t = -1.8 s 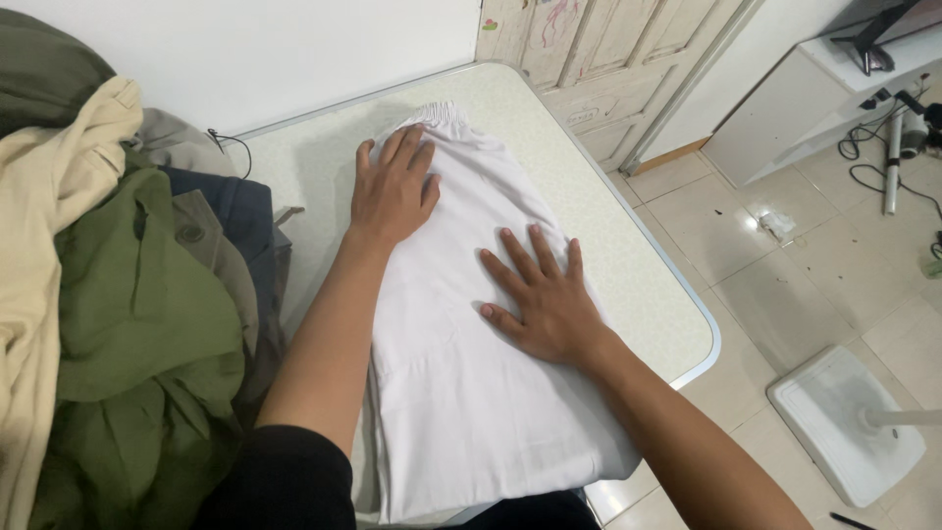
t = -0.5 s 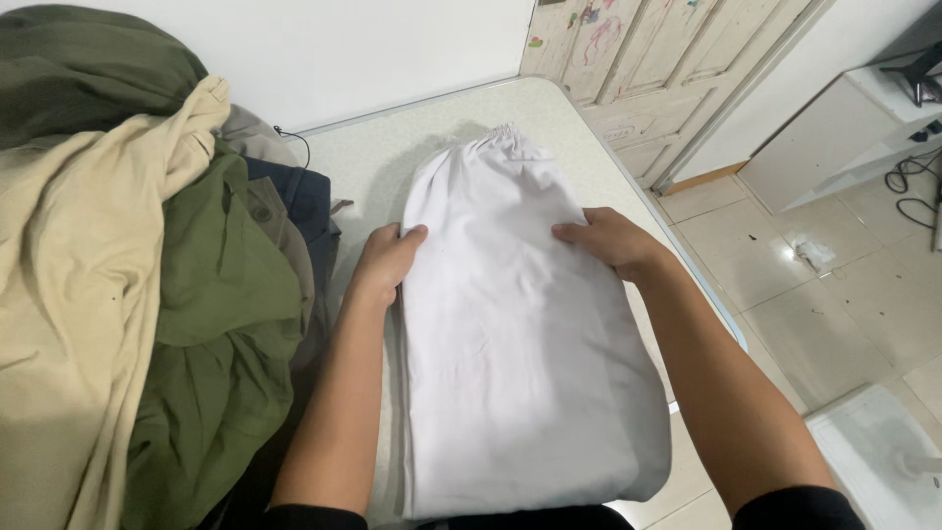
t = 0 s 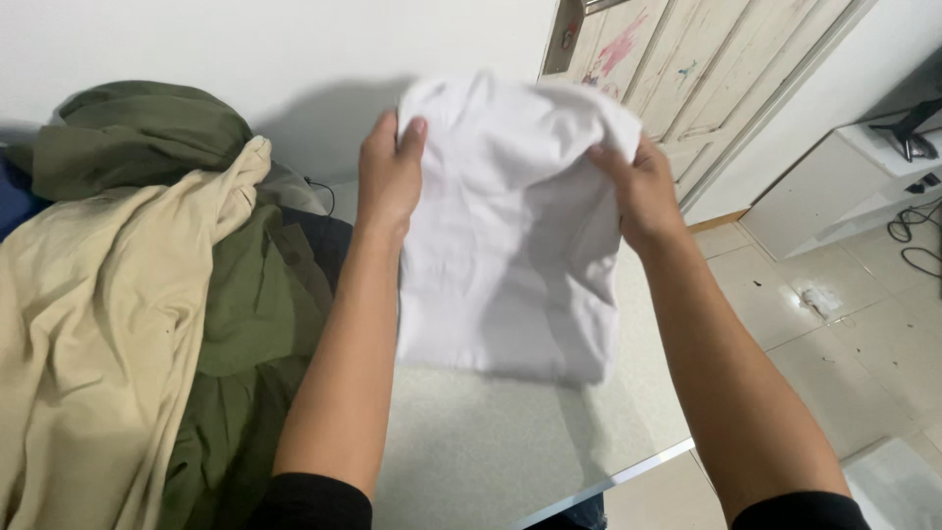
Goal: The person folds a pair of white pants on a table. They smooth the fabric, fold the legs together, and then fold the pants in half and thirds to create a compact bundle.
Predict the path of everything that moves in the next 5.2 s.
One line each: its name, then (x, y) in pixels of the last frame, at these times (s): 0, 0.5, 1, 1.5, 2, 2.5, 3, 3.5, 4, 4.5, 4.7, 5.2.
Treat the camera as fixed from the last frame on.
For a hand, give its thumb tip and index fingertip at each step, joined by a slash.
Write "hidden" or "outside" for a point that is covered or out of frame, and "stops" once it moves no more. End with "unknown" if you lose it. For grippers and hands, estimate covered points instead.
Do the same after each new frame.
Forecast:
white pants: (511, 228) (509, 282) (504, 297) (505, 343) (511, 377) (514, 350) (515, 345) (505, 346) (498, 330) (500, 324) (503, 286) (500, 295)
left hand: (419, 119)/(422, 120) (430, 279)/(438, 265) (444, 285)/(453, 263) (453, 372)/(439, 296) (443, 406)/(455, 329) (429, 404)/(429, 309) (427, 406)/(427, 309) (450, 411)/(448, 309) (439, 359)/(452, 319) (441, 331)/(423, 283) (421, 265)/(400, 229) (416, 257)/(405, 251)
right hand: (594, 150)/(590, 127) (597, 321)/(568, 282) (590, 304)/(564, 280) (591, 377)/(560, 349) (562, 301)/(599, 339) (606, 251)/(614, 228) (590, 262)/(586, 233) (573, 357)/(569, 338) (564, 436)/(541, 355) (558, 356)/(568, 299) (562, 286)/(581, 230) (560, 261)/(566, 248)

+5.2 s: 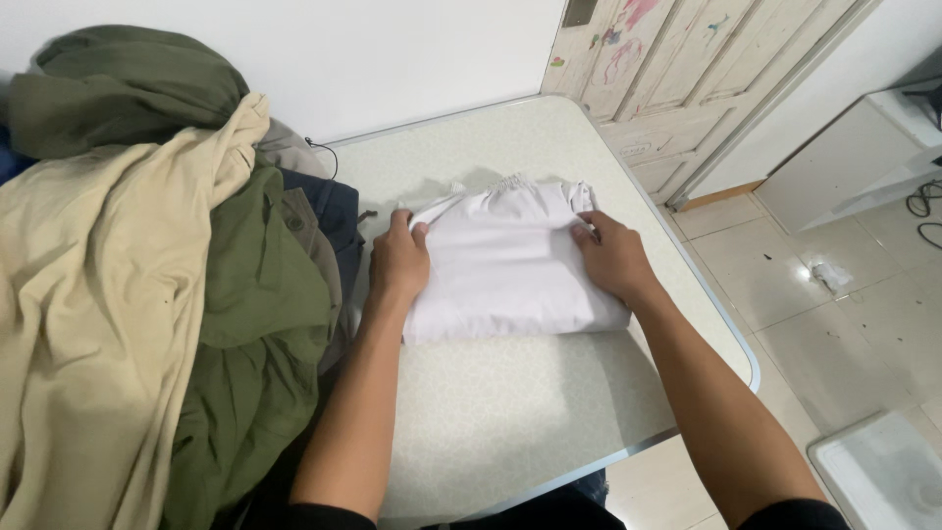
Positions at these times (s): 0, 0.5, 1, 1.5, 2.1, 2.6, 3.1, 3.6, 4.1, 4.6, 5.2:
white pants: (508, 265) (502, 253) (503, 262) (514, 262) (515, 258) (512, 268) (525, 267) stops
left hand: (421, 223)/(410, 216) (489, 247)/(483, 208) (487, 249)/(466, 204) (519, 314)/(509, 259) (542, 350)/(501, 266) (513, 355)/(472, 279) (528, 336)/(489, 284) (508, 301)/(479, 247) (502, 296)/(478, 246) (493, 290)/(479, 246) (536, 385)/(491, 286)
right hand: (572, 232)/(578, 218) (493, 268)/(498, 214) (506, 298)/(502, 247) (568, 265)/(572, 225) (533, 306)/(523, 258) (563, 278)/(566, 230) (558, 240)/(560, 203) (552, 243)/(552, 207) (574, 252)/(575, 216) (571, 296)/(560, 255) (590, 315)/(580, 264)

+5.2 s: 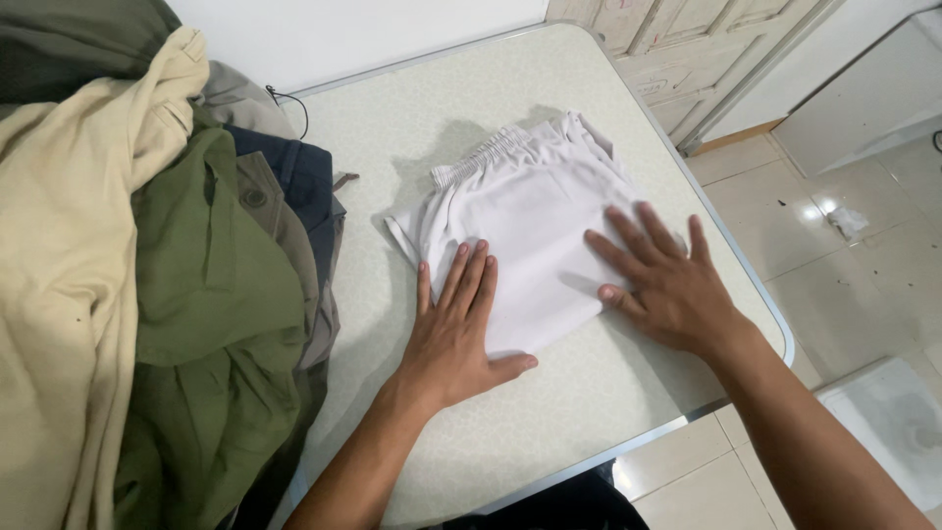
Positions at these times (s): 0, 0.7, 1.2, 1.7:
left hand: (534, 370)/(484, 260) (539, 366)/(494, 262) (503, 329)/(507, 306) (504, 330)/(498, 331)
right hand: (596, 294)/(586, 233) (536, 319)/(521, 268) (560, 285)/(571, 226) (560, 288)/(571, 228)

